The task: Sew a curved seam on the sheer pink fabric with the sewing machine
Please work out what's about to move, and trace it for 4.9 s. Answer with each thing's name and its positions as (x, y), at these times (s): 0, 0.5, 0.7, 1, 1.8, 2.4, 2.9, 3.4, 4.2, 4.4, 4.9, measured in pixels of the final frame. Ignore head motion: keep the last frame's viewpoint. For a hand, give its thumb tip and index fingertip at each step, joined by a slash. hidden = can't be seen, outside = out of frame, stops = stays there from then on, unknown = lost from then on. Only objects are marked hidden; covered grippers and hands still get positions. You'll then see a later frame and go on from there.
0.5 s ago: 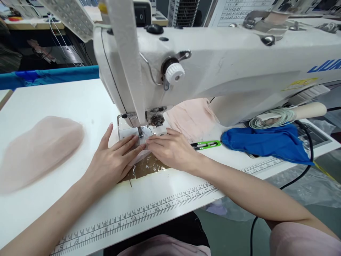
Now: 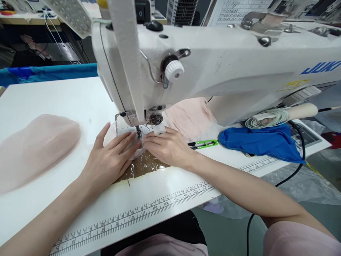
sheer pink fabric piece: (135, 145) (135, 143) (134, 143) (134, 143) (133, 141) (135, 154) (135, 150) (140, 145) stops
left hand: (133, 153)/(143, 142) (133, 154)/(142, 144) (133, 152)/(141, 143) (133, 150)/(140, 142) (131, 148)/(141, 140) (128, 152)/(132, 145) (119, 147)/(139, 139) (125, 154)/(143, 141) (125, 154)/(142, 142) (125, 153)/(141, 141) (129, 153)/(138, 141)
right hand: (150, 141)/(146, 147) (151, 141)/(146, 146) (150, 140)/(145, 144) (150, 139)/(146, 144) (151, 136)/(148, 142) (149, 144)/(140, 148) (140, 155)/(143, 151) (145, 142)/(145, 136) (144, 141)/(145, 135) (145, 143)/(145, 136) (148, 144)/(145, 150)

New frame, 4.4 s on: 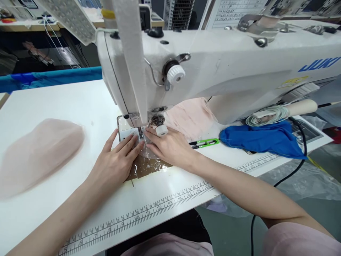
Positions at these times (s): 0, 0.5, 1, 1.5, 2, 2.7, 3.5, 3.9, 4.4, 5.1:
sheer pink fabric piece: (143, 145) (142, 144) (143, 143) (143, 141) (142, 139) (142, 138) (140, 137) (141, 137) (140, 136) (96, 205)
left hand: (129, 154)/(143, 142) (132, 154)/(141, 142) (133, 155)/(142, 143) (132, 155)/(143, 143) (131, 152)/(141, 140) (133, 155)/(142, 141) (133, 150)/(141, 137) (133, 148)/(138, 134) (135, 153)/(139, 139) (75, 179)/(74, 179)
right hand: (148, 143)/(148, 137) (151, 145)/(148, 150) (151, 146)/(149, 152) (153, 144)/(150, 150) (151, 141)/(148, 146) (147, 151)/(145, 148) (146, 148)/(145, 143) (146, 145)/(145, 140) (150, 148)/(146, 148) (125, 195)/(126, 186)

